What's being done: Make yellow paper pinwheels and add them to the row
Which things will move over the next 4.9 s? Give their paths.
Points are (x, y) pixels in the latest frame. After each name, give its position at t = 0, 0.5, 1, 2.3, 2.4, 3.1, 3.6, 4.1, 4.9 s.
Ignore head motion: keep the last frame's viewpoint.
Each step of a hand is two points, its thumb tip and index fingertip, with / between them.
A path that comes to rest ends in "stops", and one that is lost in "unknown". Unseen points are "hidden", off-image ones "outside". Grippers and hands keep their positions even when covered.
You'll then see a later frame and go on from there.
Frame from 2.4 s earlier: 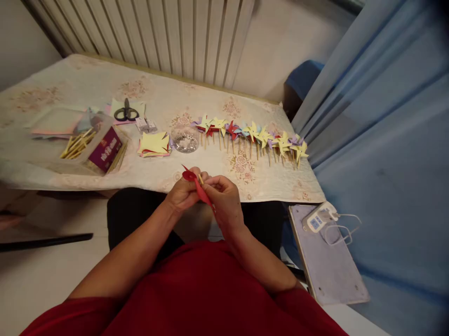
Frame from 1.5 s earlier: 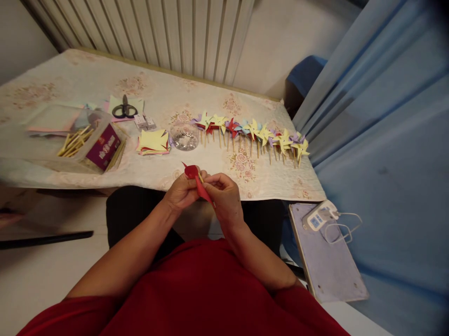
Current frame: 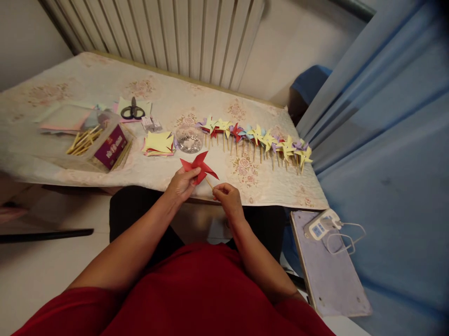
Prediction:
red paper pinwheel on a wooden stick: (200, 168) (204, 162) (208, 155) (212, 154) stops
left hand: (204, 169)/(199, 165) (207, 161)/(204, 159) (205, 153)/(207, 156) (207, 161)/(203, 161) (207, 161)/(204, 161) (198, 151)/(196, 146) (199, 153)/(203, 150) (199, 154)/(202, 153) (203, 157)/(204, 156)
right hand: (213, 190)/(214, 190) (213, 185)/(213, 186) (215, 177)/(213, 179) stops

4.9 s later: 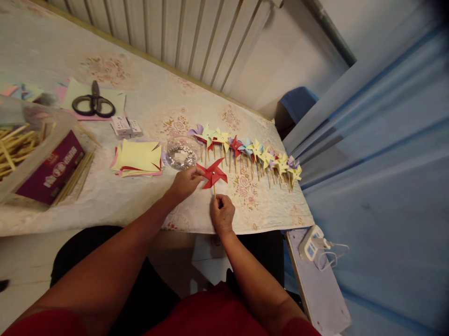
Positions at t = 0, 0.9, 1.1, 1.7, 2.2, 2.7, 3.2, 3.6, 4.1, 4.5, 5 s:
left hand: (203, 178)/(203, 176) (196, 175)/(200, 168) (196, 176)/(200, 171) (202, 179)/(203, 177) (200, 176)/(200, 177) (198, 177)/(197, 179) (205, 181)/(202, 180) (206, 180)/(202, 179) (205, 183)/(203, 185) (202, 184)/(200, 189) (207, 191)/(207, 197)

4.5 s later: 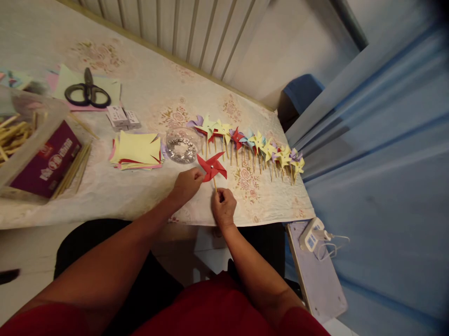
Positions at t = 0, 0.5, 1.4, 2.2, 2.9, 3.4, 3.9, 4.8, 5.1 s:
left hand: (203, 177)/(201, 182) (208, 184)/(208, 190) (208, 184)/(209, 189) (201, 172)/(202, 174) stops

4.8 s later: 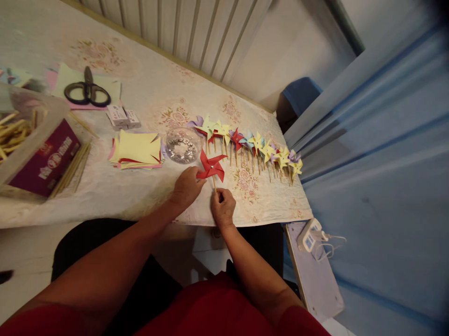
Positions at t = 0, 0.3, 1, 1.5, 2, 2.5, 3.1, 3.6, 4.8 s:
red paper pinwheel on a wooden stick: (211, 166) (212, 166) (212, 167) (213, 167) (212, 167) (212, 167) (209, 165) (209, 166) (201, 167)
left hand: (203, 180)/(202, 175) (205, 180)/(203, 177) (204, 179)/(210, 179) (208, 182)/(212, 184) (210, 184)/(212, 187) (208, 184)/(212, 187) (190, 186)/(195, 184) (186, 190)/(189, 189) (185, 190)/(188, 190)

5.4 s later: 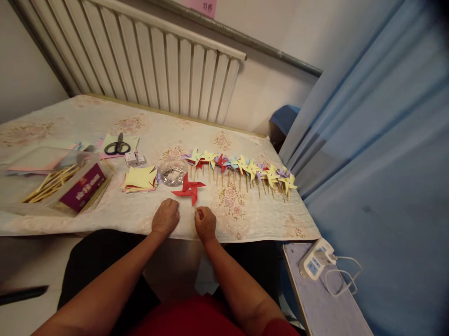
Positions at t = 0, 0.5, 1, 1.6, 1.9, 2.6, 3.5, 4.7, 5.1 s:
red paper pinwheel on a wooden stick: (189, 189) (189, 190) (189, 190) (189, 190) (189, 189) (192, 188) (254, 184) (280, 179) (278, 178)
right hand: (198, 213)/(196, 212) (199, 213)/(196, 212) (199, 213)/(196, 212) (198, 213)/(195, 213) (198, 213)/(196, 212) (199, 212)/(196, 211) (256, 206)/(253, 206) (278, 198)/(274, 198) (277, 196)/(274, 196)

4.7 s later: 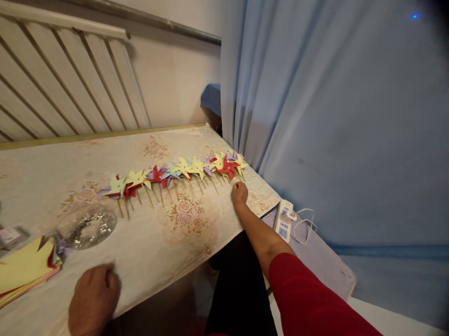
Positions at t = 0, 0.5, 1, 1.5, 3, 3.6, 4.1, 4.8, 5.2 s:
right hand: (237, 186)/(233, 187) (235, 184)/(232, 185) (234, 183)/(231, 185) (234, 184)/(233, 183) (215, 214)/(212, 217) (210, 219)/(211, 220) stops

